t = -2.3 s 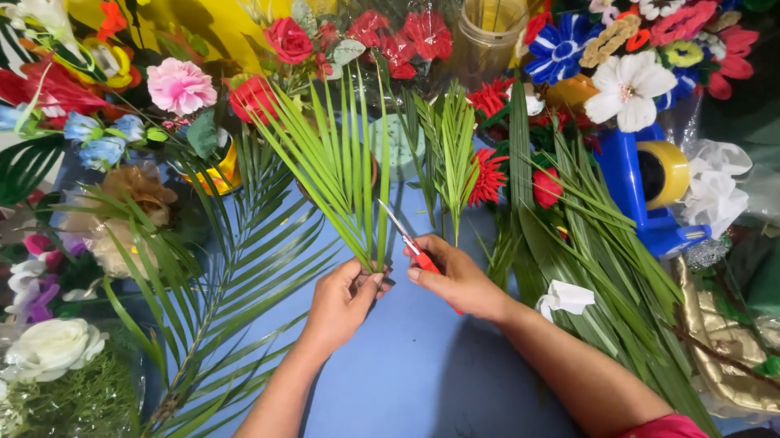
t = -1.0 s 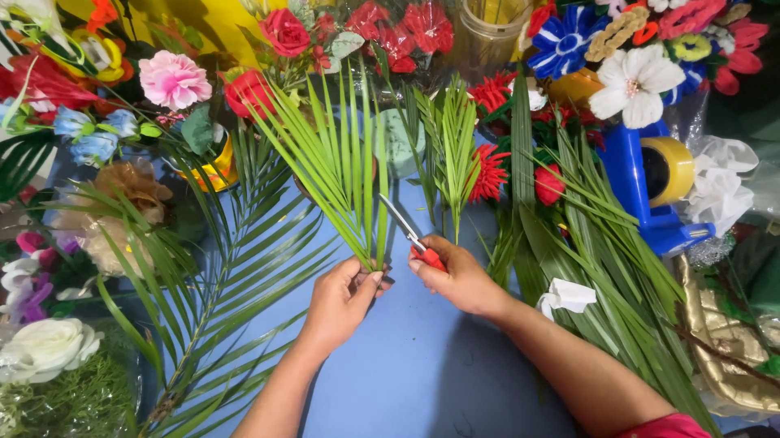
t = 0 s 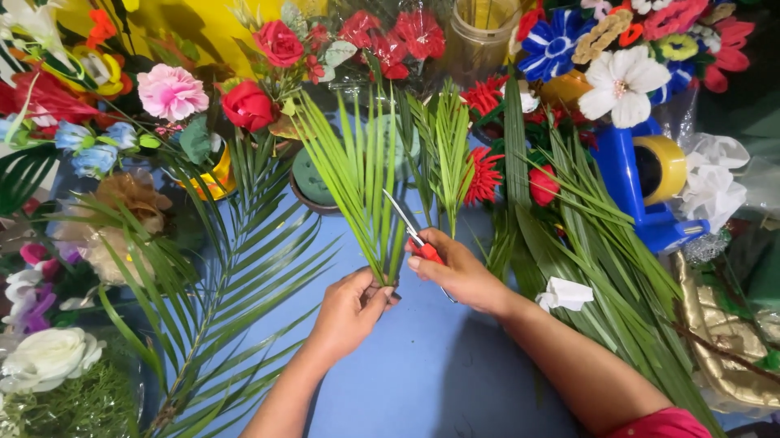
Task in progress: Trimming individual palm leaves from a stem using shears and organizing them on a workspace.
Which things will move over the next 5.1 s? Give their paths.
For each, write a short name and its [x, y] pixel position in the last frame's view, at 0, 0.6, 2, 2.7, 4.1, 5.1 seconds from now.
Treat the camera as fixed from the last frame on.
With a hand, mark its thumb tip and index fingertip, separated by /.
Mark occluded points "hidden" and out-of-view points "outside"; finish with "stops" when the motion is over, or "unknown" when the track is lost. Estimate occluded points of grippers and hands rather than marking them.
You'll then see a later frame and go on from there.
light green palm frond tip: [362, 189] [362, 189] [376, 196] [377, 198] [390, 208] [394, 210]
red-handled shears: [419, 242] [418, 241] [426, 238] [426, 237] [434, 232] [438, 230]
left hand: [386, 290]/[391, 288] [387, 291]/[390, 290] [394, 301]/[399, 301] [396, 301]/[395, 307] [400, 309]/[404, 312] [402, 312]/[402, 319]
right hand: [410, 261]/[410, 252] [410, 262]/[410, 254] [414, 254]/[413, 248] [413, 249]/[424, 262] [423, 243]/[422, 253] [429, 238]/[424, 252]

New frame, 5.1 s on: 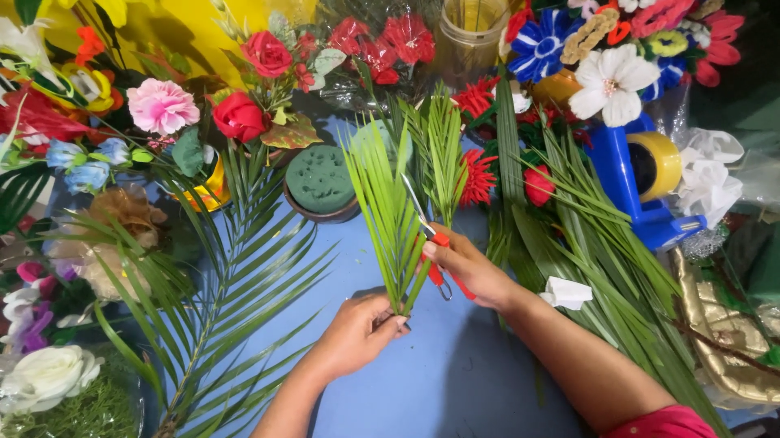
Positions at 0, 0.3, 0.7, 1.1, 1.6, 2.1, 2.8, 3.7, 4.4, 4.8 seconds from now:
light green palm frond tip: [389, 217] [391, 218] [393, 219] [394, 219] [397, 220] [372, 203] [314, 164] [345, 166] [365, 173] [372, 175]
red-handled shears: [433, 236] [434, 237] [434, 233] [436, 231] [443, 221] [443, 224] [430, 234] [418, 243] [413, 249] [412, 249]
left hand: [400, 319]/[400, 326] [401, 321]/[398, 331] [400, 321]/[398, 331] [400, 322]/[397, 332] [400, 321]/[397, 330] [382, 296]/[377, 303] [339, 272]/[335, 273] [358, 277]/[354, 276] [376, 286]/[370, 290] [380, 289]/[373, 290]
right hand: [424, 244]/[420, 258] [422, 242]/[424, 268] [421, 243]/[426, 258] [424, 241]/[427, 256] [435, 228]/[431, 245] [437, 234]/[422, 232] [426, 250]/[412, 245] [418, 257]/[401, 257] [410, 265]/[397, 260] [407, 262]/[397, 260]

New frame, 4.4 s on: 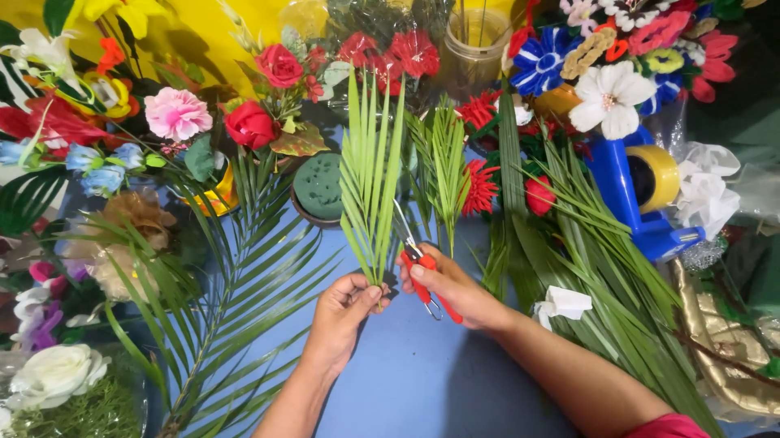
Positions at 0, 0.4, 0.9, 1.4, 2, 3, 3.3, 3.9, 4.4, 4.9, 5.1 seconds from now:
light green palm frond tip: [370, 180] [377, 182] [376, 184] [375, 185] [378, 185] [391, 193] [393, 196] [392, 197] [397, 199] [389, 199] [396, 201]
red-handled shears: [416, 254] [415, 255] [416, 255] [416, 254] [422, 248] [424, 245] [424, 246] [424, 246] [427, 244] stops
left hand: [379, 291]/[373, 295] [383, 294]/[376, 295] [382, 292]/[376, 296] [383, 293]/[376, 296] [384, 295]/[379, 299] [391, 301]/[385, 303] stops
right hand: [413, 270]/[400, 266] [410, 268]/[400, 266] [409, 266]/[402, 269] [409, 267]/[406, 274] [418, 260]/[405, 259] [420, 258]/[413, 264] [415, 258]/[416, 264] [414, 255]/[416, 265] [418, 256]/[413, 264] [421, 256]/[411, 256] [422, 253]/[414, 256]

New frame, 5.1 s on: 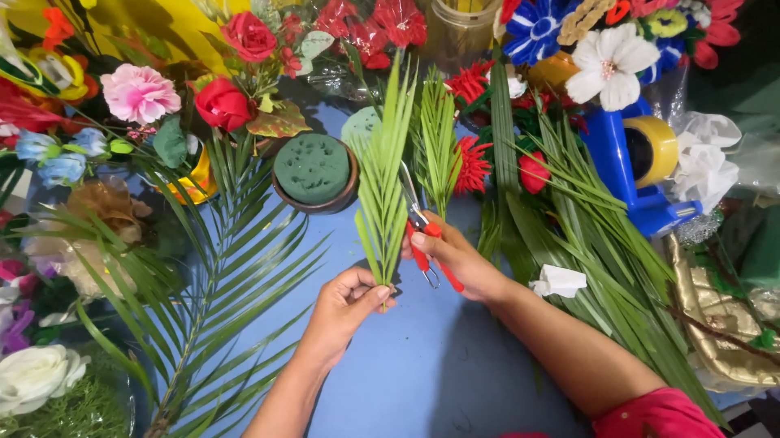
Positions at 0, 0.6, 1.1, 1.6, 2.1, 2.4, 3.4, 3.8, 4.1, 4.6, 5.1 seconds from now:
light green palm frond tip: [385, 183] [394, 194] [392, 198] [389, 200] [398, 214] [401, 214] [302, 191] [273, 173] [279, 170] [296, 173] [270, 173]
red-handled shears: [420, 223] [424, 220] [421, 222] [423, 222] [427, 215] [431, 213] [426, 222] [390, 277] [381, 296] [389, 310] [392, 315]
left hand: [386, 290]/[380, 291] [394, 297]/[384, 300] [395, 299]/[386, 302] [396, 299]/[384, 303] [396, 303]/[385, 305] [396, 305]/[384, 308] [349, 272]/[357, 274] [301, 256]/[316, 257] [314, 258]/[322, 250] [328, 261]/[332, 252] [309, 256]/[312, 257]
right hand: [413, 237]/[405, 239] [413, 228]/[415, 244] [411, 235]/[413, 209] [409, 232]/[415, 241] [418, 225]/[420, 235] [418, 223]/[423, 231] [414, 240]/[415, 232] [390, 309]/[407, 272] [378, 332]/[391, 269] [389, 375]/[387, 273] [392, 332]/[387, 264]

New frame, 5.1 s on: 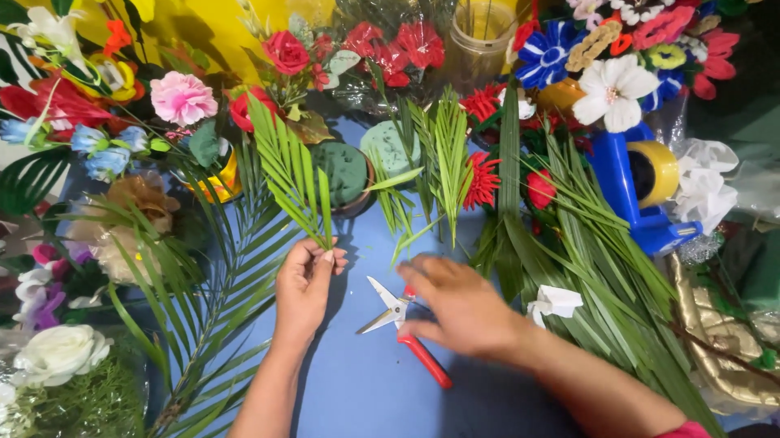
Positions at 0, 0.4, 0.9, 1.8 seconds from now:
light green palm frond tip: [295, 175] [306, 177] stops
bunch of palm leaf clippings: [395, 204] [395, 204] [398, 225] [402, 261]
right hand: [401, 331]/[399, 266] [387, 234]/[394, 180] [387, 216]/[396, 211] [435, 263]/[431, 262]

